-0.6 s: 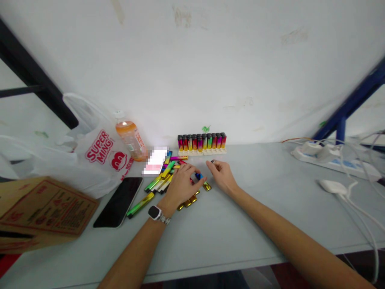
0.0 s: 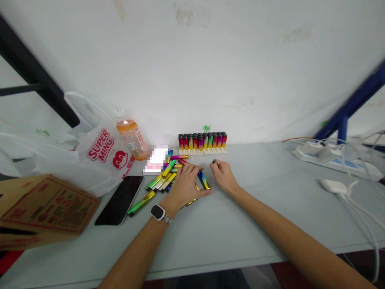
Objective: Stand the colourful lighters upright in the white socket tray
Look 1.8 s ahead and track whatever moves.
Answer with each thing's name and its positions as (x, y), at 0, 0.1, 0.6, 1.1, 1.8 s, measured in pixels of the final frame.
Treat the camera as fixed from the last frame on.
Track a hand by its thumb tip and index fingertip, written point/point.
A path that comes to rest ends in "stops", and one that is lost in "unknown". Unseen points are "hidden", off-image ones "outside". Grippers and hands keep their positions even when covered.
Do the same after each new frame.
green and yellow lighter: (215, 162) (214, 162) (213, 152) (205, 139) (208, 142)
left hand: (213, 192)/(204, 172) (212, 192)/(203, 171) (210, 191)/(205, 169) (209, 191)/(205, 170) (207, 187)/(203, 161)
right hand: (211, 164)/(215, 172) (210, 164)/(215, 172) (211, 154)/(213, 153) (204, 142)/(203, 139) (207, 144)/(205, 137)

